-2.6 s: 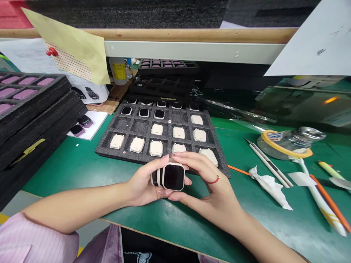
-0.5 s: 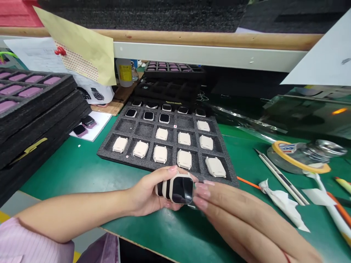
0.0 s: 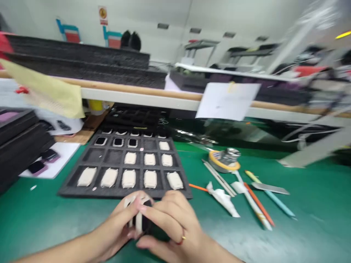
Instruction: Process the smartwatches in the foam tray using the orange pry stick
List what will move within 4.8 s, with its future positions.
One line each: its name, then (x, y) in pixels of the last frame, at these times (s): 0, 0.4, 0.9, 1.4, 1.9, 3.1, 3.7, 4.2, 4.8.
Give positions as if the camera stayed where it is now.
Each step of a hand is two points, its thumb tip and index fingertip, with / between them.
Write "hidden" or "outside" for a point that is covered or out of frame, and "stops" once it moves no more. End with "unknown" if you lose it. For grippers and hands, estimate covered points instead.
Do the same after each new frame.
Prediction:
cream smartwatch: (144, 218) (148, 210) (149, 205) (151, 205) (149, 145) stops
cream smartwatch: (132, 216) (134, 212) (136, 208) (136, 210) (143, 224) (146, 208) (146, 207) (146, 215) (149, 193)
right hand: (141, 243)/(142, 206) (141, 243)/(148, 194) (147, 219)/(147, 188) (149, 214)/(148, 188) (149, 146)/(146, 141) (141, 222)/(142, 192) (167, 222)/(148, 215) (140, 228)/(140, 196) (145, 197)/(145, 180)

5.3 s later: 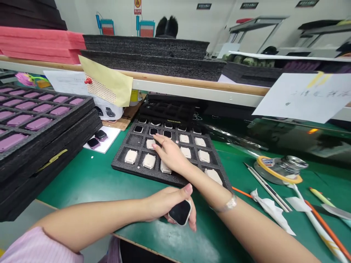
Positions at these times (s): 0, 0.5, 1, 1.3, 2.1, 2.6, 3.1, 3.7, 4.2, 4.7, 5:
cream smartwatch: (180, 212) (184, 186) (186, 188) (187, 189) (189, 193) (186, 193) (140, 139) (133, 140) stops
bunch of four cream smartwatches: (154, 131) (154, 131) (154, 131) (154, 131) (154, 131) (154, 131) (154, 131) (154, 131) (153, 131) (166, 130) (172, 127)
clear protective film: hidden hidden (219, 168) (207, 168) hidden hidden hidden hidden hidden hidden hidden
left hand: (191, 179)/(192, 221) (184, 166)/(192, 183) (185, 163)/(201, 184) (185, 164)/(201, 184) (190, 169)/(198, 192) (186, 165)/(195, 190) (211, 207)/(197, 217) (206, 221)/(200, 220) (210, 213)/(199, 220) (212, 216)/(196, 215) (216, 209)/(195, 211)
right hand: (154, 144)/(151, 137) (183, 196)/(188, 191) (229, 164)/(229, 170) (217, 172)/(220, 171) (184, 204)/(186, 180) (184, 200)/(186, 176) (137, 145)/(141, 136) (134, 127)/(134, 122) (150, 130)/(149, 125) (163, 130)/(162, 125) (170, 126)/(169, 121)

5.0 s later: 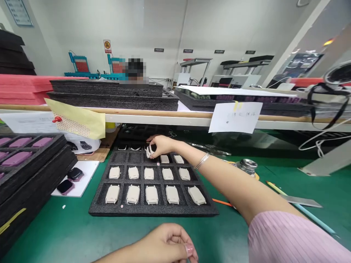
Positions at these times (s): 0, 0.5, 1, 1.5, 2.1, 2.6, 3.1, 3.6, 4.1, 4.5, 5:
bunch of four cream smartwatches: (151, 151) (170, 142) (173, 142) (183, 200) (189, 223) (190, 222) (184, 228) (182, 236) (185, 236) (187, 228) (187, 226)
right hand: (150, 151)/(148, 146) (167, 147)/(167, 143) (168, 143)/(168, 141) (171, 211)/(173, 185) (175, 237)/(181, 191) (178, 236)/(184, 188) (174, 246)/(177, 194) (207, 216)/(186, 181) (174, 255)/(170, 185) (176, 247)/(179, 190) (174, 237)/(181, 184)

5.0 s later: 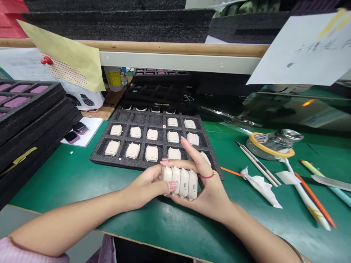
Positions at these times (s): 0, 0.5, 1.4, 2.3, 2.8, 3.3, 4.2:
bunch of four cream smartwatches: (180, 183) (182, 184) (176, 186) (172, 190) (171, 190) (177, 185) (161, 174)
left hand: (181, 182)/(178, 184) (182, 183)/(183, 185) (185, 190)/(181, 181) (188, 209)/(186, 178) (186, 204)/(186, 176) (182, 199)/(189, 163) (170, 165)/(176, 172)
right hand: (164, 190)/(182, 140) (167, 190)/(184, 138) (165, 190)/(178, 144) (210, 162)/(194, 133) (246, 193)/(206, 162) (159, 196)/(173, 139) (168, 195)/(179, 188)

